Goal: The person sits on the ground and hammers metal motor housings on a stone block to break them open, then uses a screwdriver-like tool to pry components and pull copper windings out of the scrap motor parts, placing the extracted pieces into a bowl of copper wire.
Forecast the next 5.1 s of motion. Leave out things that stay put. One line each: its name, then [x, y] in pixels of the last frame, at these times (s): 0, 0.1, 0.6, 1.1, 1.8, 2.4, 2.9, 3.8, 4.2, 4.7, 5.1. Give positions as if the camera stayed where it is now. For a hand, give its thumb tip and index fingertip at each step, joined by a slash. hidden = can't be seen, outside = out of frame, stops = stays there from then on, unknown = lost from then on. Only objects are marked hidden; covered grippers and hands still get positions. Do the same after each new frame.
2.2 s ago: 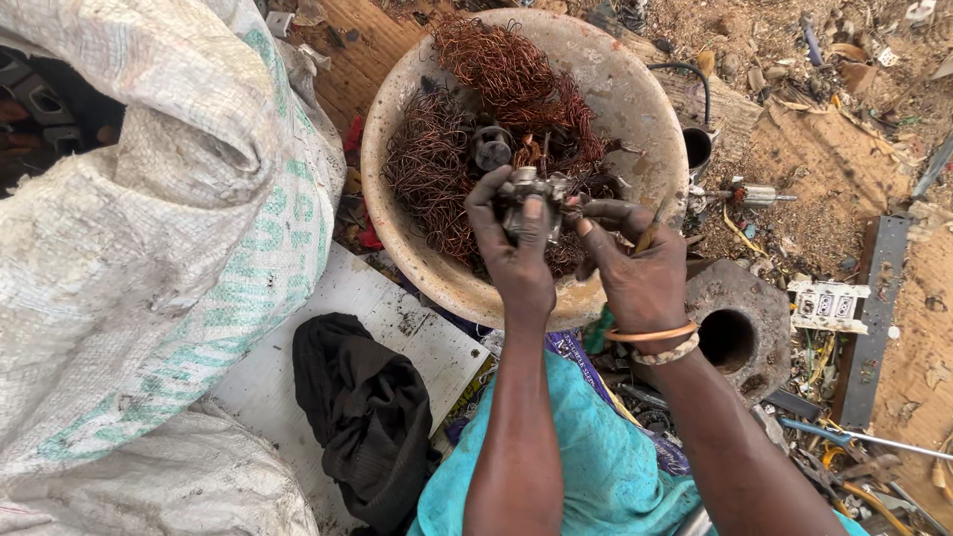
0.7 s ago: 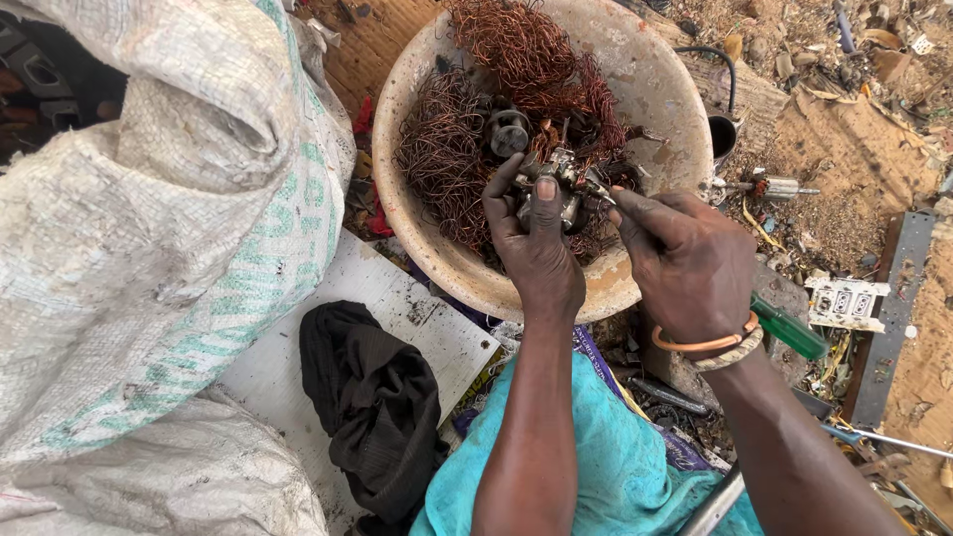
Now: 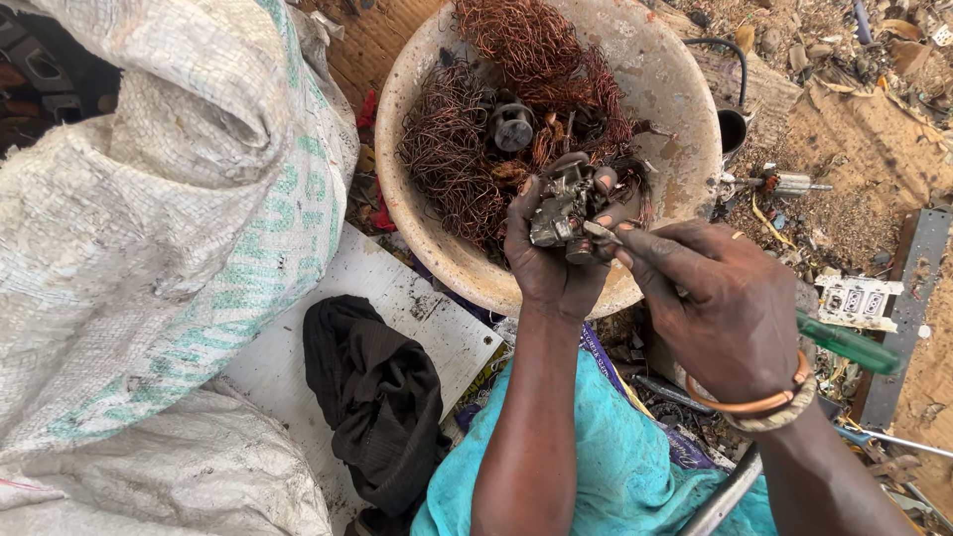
small dark metal motor part: [569, 213] [569, 211] [569, 211] [570, 209] [558, 226] [558, 226] [550, 238] [570, 242] [574, 242] [589, 242] [595, 245]
green-handled screwdriver: [744, 299] [743, 298] [703, 291] [708, 295] [678, 344] [656, 348] [635, 353] [702, 354] [702, 358] [715, 355] [691, 357]
left hand: [522, 181]/[578, 156] [525, 181]/[582, 157] [529, 180]/[582, 156] [533, 184]/[583, 160] [526, 222]/[548, 180] [546, 239]/[535, 187] [530, 244]/[531, 198] [546, 246]/[561, 202] [556, 246]/[562, 201] [571, 242]/[576, 198] [575, 242]/[587, 203]
right hand: [624, 260]/[623, 233] [624, 267]/[621, 241] [611, 262]/[614, 230] [613, 263]/[614, 232] [615, 303]/[618, 270] [604, 295]/[604, 282] [590, 298]/[605, 287] [637, 305]/[644, 284] [632, 313]/[636, 290] [644, 291]/[650, 275] [627, 305]/[638, 250]

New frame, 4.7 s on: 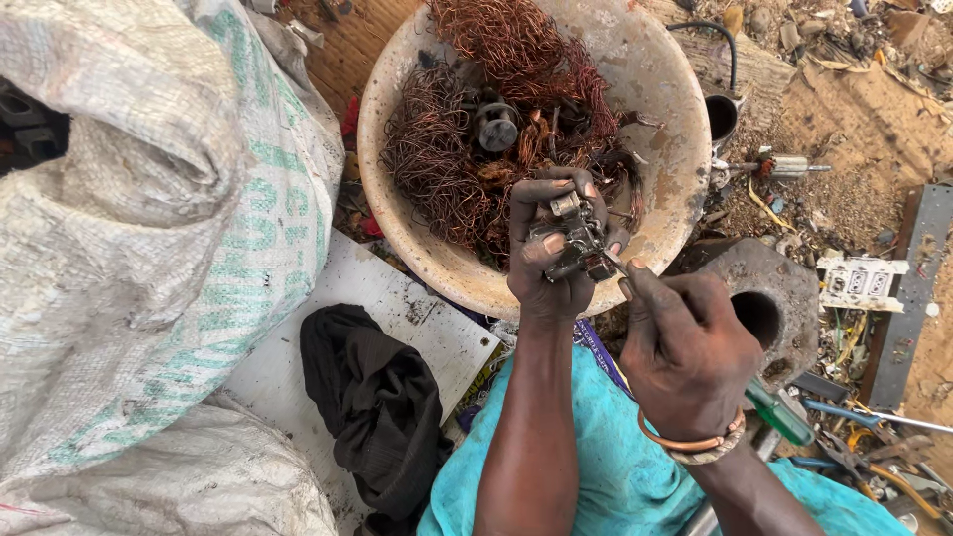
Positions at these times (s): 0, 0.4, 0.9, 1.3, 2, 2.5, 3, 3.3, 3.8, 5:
small dark metal motor part: [576, 240] [583, 242] [608, 235] [566, 201] [568, 179] [585, 222] [589, 230] [585, 230] [591, 230] [576, 210]
green-handled screwdriver: [709, 348] [685, 350] [735, 321] [767, 262] [731, 280] [793, 263] [781, 262] [785, 313] [799, 307] hidden
left hand: [558, 241]/[561, 196] [562, 241]/[573, 201] [592, 235]/[597, 192] [549, 192]/[536, 161] [574, 180]/[535, 145] [545, 202]/[576, 179] [558, 205]/[591, 184] [554, 218]/[581, 183] [550, 218]/[584, 182] [530, 186]/[570, 160]
right hand: [636, 286]/[641, 270] [620, 301]/[628, 244] [674, 268]/[681, 230] [671, 194]/[672, 166] [643, 223]/[646, 195] [714, 282]/[685, 240] [718, 301]/[665, 251] [684, 307]/[651, 253] [695, 271]/[682, 244] [614, 245]/[619, 217]

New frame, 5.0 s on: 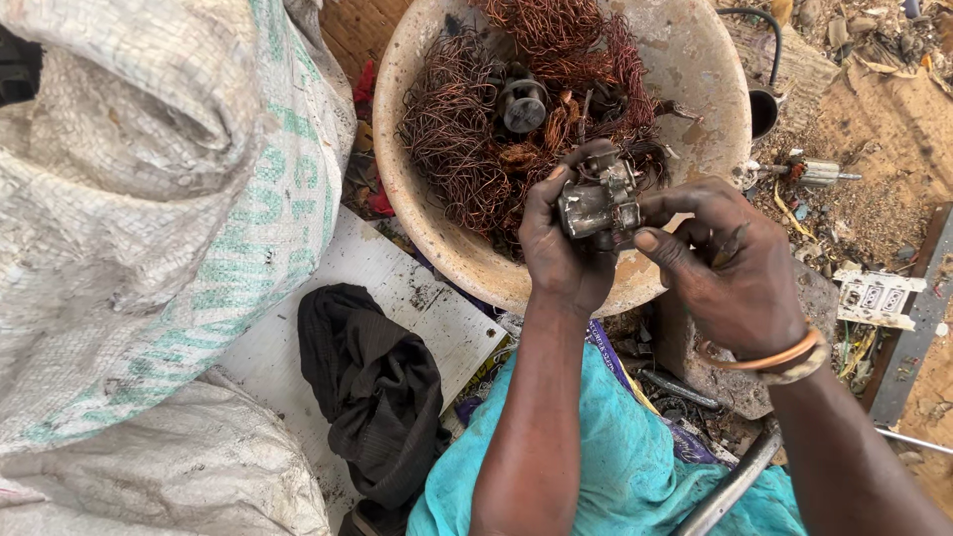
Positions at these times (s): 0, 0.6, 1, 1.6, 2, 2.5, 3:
small dark metal motor part: [600, 203] [602, 199] [614, 197] [617, 208] [613, 214] stops
green-handled screwdriver: hidden hidden hidden [760, 237] [833, 271] [804, 252] [813, 304]
left hand: [553, 173]/[598, 148] [566, 189]/[570, 156] [593, 188]/[583, 160] [581, 191]/[592, 159] [578, 197]/[592, 165] [599, 205]/[616, 180] [586, 210]/[597, 174]
right hand: [640, 243]/[648, 214] [628, 247]/[638, 242] [658, 235]/[672, 244] [692, 217]/[695, 204] [728, 249]/[715, 219] [730, 267]/[689, 248] [705, 289]/[675, 246]

